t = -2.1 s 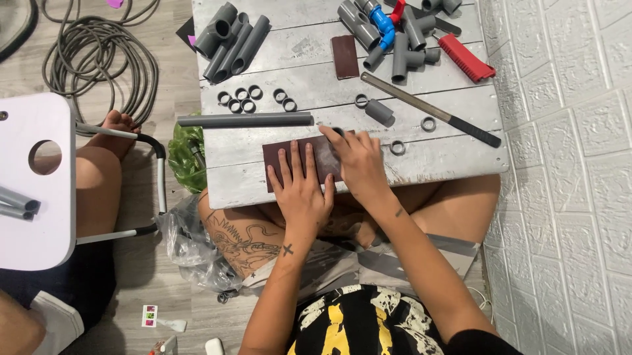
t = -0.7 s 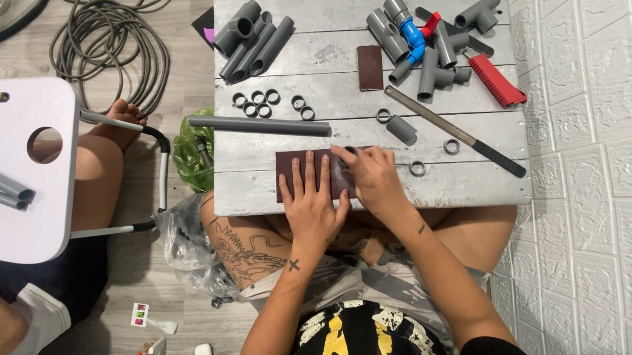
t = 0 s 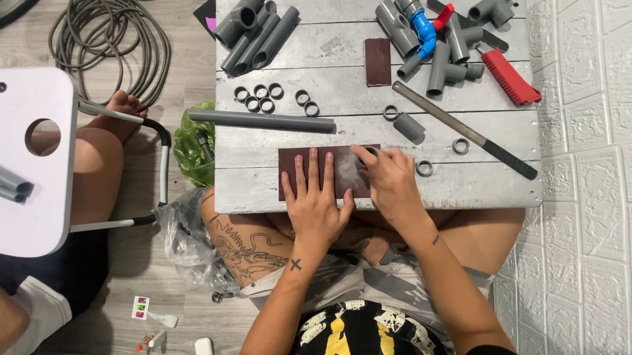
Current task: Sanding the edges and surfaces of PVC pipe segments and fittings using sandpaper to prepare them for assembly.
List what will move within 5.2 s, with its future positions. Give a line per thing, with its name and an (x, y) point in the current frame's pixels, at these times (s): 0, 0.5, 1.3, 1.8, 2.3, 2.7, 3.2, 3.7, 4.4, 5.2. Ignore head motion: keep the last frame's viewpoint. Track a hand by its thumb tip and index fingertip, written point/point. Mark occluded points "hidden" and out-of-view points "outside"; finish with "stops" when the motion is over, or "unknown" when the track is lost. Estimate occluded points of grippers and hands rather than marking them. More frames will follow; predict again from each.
short gray PVC pipe segment: (366, 158) (361, 156) (366, 163) (365, 165) (365, 165) (367, 166) (366, 166) (350, 167) (362, 155) (355, 153)
left hand: (348, 190)/(331, 153) (348, 188)/(329, 152) (336, 181)/(339, 180) (328, 169)/(335, 167) (302, 179)/(288, 132) (340, 185)/(319, 153) stops
right hand: (361, 168)/(350, 144) (355, 164)/(345, 140) (363, 171)/(350, 150) (358, 174)/(350, 152) (359, 173)/(350, 152) (360, 176)/(351, 153) (362, 175)/(354, 153) (349, 176)/(334, 154) (356, 165)/(348, 139) (348, 162)/(340, 139)

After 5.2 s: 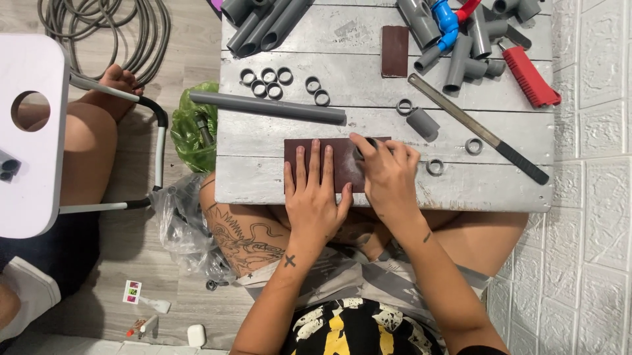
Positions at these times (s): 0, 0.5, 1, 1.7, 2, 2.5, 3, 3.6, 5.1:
short gray PVC pipe segment: (364, 149) (372, 147) (377, 152) (356, 156) (395, 148) (414, 189) (404, 161) (257, 139) (279, 38)
left hand: (349, 182)/(329, 146) (348, 181)/(329, 146) (349, 182)/(329, 146) (349, 183)/(330, 148) (349, 183)/(330, 147) (348, 190)/(334, 156) (397, 208)/(393, 139) (232, 132)/(256, 104) (322, 48)/(325, 27)
right hand: (355, 158)/(350, 133) (364, 156)/(360, 129) (370, 161)/(365, 134) (349, 163)/(340, 140) (375, 162)/(411, 125) (438, 221)/(415, 143) (416, 175)/(394, 133) (495, 95)/(459, 54) (424, 74)/(421, 48)

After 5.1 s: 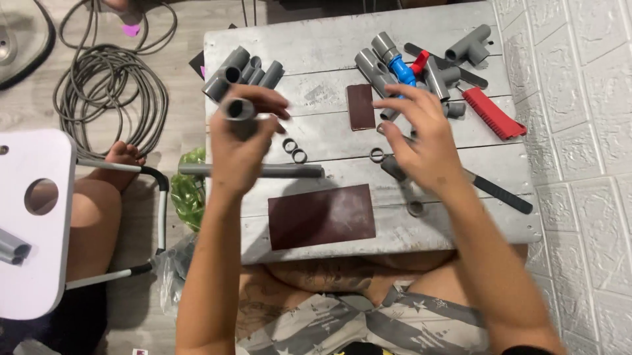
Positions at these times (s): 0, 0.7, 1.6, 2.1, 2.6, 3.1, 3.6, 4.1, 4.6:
short gray PVC pipe segment: (240, 116) (314, 121) (326, 133) (331, 139) (329, 135) (323, 131) (321, 127) (332, 137) (330, 137)
small folded brown sandpaper: (360, 106) (374, 86) (378, 149) (375, 156) (378, 144) (372, 132) (370, 125) (369, 154) (371, 159)
left hand: (280, 119)/(279, 103) (333, 125)/(332, 122) (341, 154)/(341, 119) (342, 159)/(345, 124) (341, 158)/(343, 120) (340, 140)/(338, 132) (339, 132)/(333, 130) (351, 152)/(346, 122) (350, 140)/(345, 124)
right hand: (381, 125)/(373, 104) (366, 93)/(360, 74) (381, 159)/(382, 153) (374, 165)/(373, 156) (382, 156)/(374, 143) (378, 135)/(362, 124) (380, 126)/(359, 110) (377, 161)/(361, 151) (376, 162)/(365, 157)

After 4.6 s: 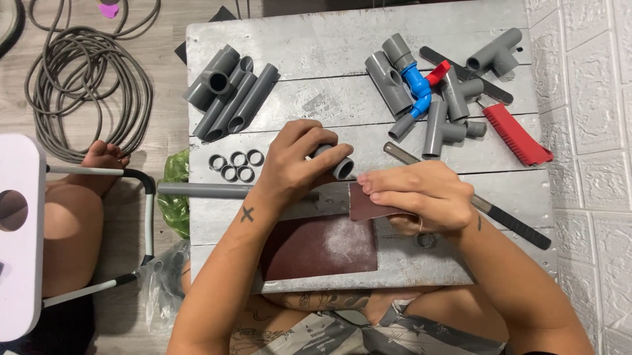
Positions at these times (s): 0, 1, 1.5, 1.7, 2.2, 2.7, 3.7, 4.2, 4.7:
short gray PVC pipe segment: (332, 161) (330, 158) (329, 161) (329, 161) (333, 159) (318, 148) (292, 132) (264, 123) (71, 46)
small folded brown sandpaper: (380, 201) (372, 190) (376, 192) (378, 195) (363, 152) (342, 163) (368, 144) (362, 141) (360, 145)
left hand: (354, 165)/(348, 146) (347, 156)/(342, 144) (350, 161)/(345, 147) (351, 160)/(346, 146) (355, 177)/(342, 141) (340, 152)/(332, 127) (311, 123)/(306, 111) (280, 121)/(283, 100) (133, 42)/(178, 32)
right hand: (387, 208)/(372, 198) (382, 205)/(359, 185) (380, 204)/(365, 188) (383, 207)/(366, 188) (380, 159)/(361, 149) (361, 170)/(331, 152) (380, 155)/(358, 137) (377, 151)/(354, 140) (376, 151)/(349, 139)

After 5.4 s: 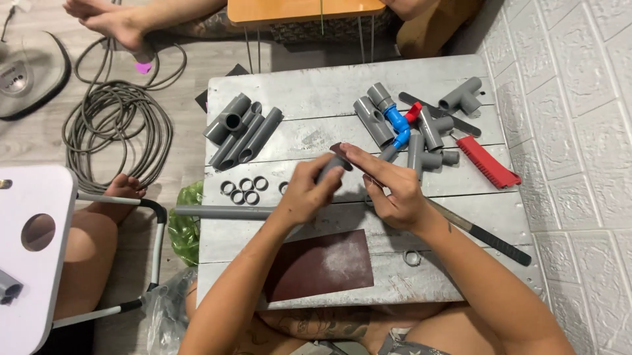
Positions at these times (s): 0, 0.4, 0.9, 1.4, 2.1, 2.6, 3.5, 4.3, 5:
short gray PVC pipe segment: (333, 169) (341, 177) (338, 155) (362, 136) stops
small folded brown sandpaper: (355, 164) (350, 160) (372, 131) (375, 125) (373, 133) (375, 131) (341, 159) (339, 168) (342, 170)
thin gray PVC ring: (412, 257) (412, 257) (412, 257) (412, 257) (401, 251) (381, 216) hidden hidden hidden
left hand: (342, 169)/(340, 186) (355, 175)/(342, 191) (348, 172)/(342, 164) (377, 223)/(389, 212) (397, 263)/(402, 236) (380, 228)/(390, 210) (337, 179)/(333, 157) (343, 188)/(338, 168) (341, 184)/(335, 169)
right hand: (365, 169)/(346, 150) (361, 179)/(341, 151) (388, 150)/(368, 127) (386, 149)/(374, 128) (383, 146)/(376, 133) (388, 142)/(374, 130) (350, 185)/(334, 162) (360, 190)/(338, 174) (368, 182)/(344, 172)

